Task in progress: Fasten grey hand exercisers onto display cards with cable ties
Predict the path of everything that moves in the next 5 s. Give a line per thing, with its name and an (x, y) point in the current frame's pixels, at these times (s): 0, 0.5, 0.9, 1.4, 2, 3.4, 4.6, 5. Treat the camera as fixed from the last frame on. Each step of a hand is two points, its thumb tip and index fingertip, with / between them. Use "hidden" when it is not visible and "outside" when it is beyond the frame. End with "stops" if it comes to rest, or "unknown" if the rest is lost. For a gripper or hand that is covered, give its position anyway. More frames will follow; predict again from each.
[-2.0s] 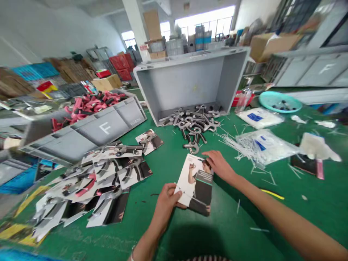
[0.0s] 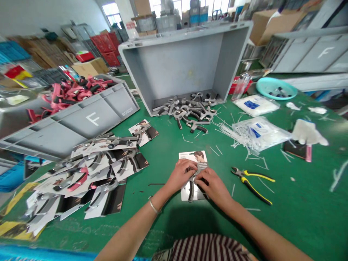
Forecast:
grey hand exerciser: (195, 181) (196, 179) (195, 180) (194, 179) (194, 166) (190, 163) stops
left hand: (196, 169)/(199, 169) (196, 171)/(199, 171) (196, 170)/(197, 170) (196, 172)/(197, 171) (197, 178)/(199, 181) (183, 177)/(187, 177) (188, 177)/(188, 171) (188, 177)/(191, 173)
right hand: (196, 179)/(196, 181) (199, 173)/(199, 176) (197, 178)/(197, 182) (196, 178)/(196, 181) (198, 172)/(196, 167) (193, 178)/(190, 179) (193, 176)/(197, 179) (191, 177)/(193, 178)

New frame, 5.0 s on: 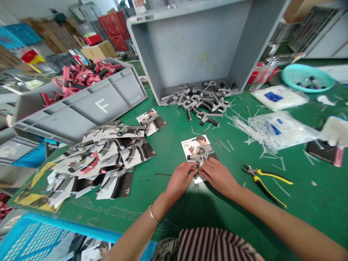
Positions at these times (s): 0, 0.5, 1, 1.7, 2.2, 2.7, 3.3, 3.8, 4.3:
printed display card: (200, 158) (200, 158) (200, 158) (208, 177) (206, 178) (207, 176) (191, 154) (183, 155) (184, 155)
grey hand exerciser: (200, 158) (199, 158) (200, 155) (201, 170) (201, 169) (201, 170) (187, 149) stops
yellow and black cutting pliers: (264, 180) (264, 180) (264, 180) (259, 182) (220, 178) (220, 186) (208, 182) (209, 184) (205, 183)
left hand: (196, 172)/(198, 167) (195, 170)/(195, 175) (193, 173)/(194, 169) (198, 173)/(197, 167) (197, 173)/(197, 167) (198, 172)/(197, 168) (188, 159)/(183, 154) stops
right hand: (199, 171)/(200, 173) (200, 173)/(201, 175) (197, 173)/(197, 176) (258, 183)/(246, 174) (224, 183)/(217, 164) (221, 199)/(217, 198) (207, 188)/(207, 171) (208, 190)/(207, 181) (206, 188)/(204, 173)

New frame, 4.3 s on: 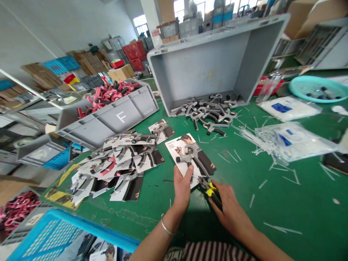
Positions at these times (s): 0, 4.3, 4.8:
yellow and black cutting pliers: (211, 191) hidden (252, 175)

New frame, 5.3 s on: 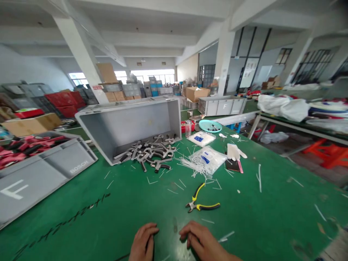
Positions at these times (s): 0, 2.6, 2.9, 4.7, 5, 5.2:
left hand: (152, 235)/(158, 230) outside outside outside outside outside
right hand: (189, 238)/(181, 238) outside outside outside unknown

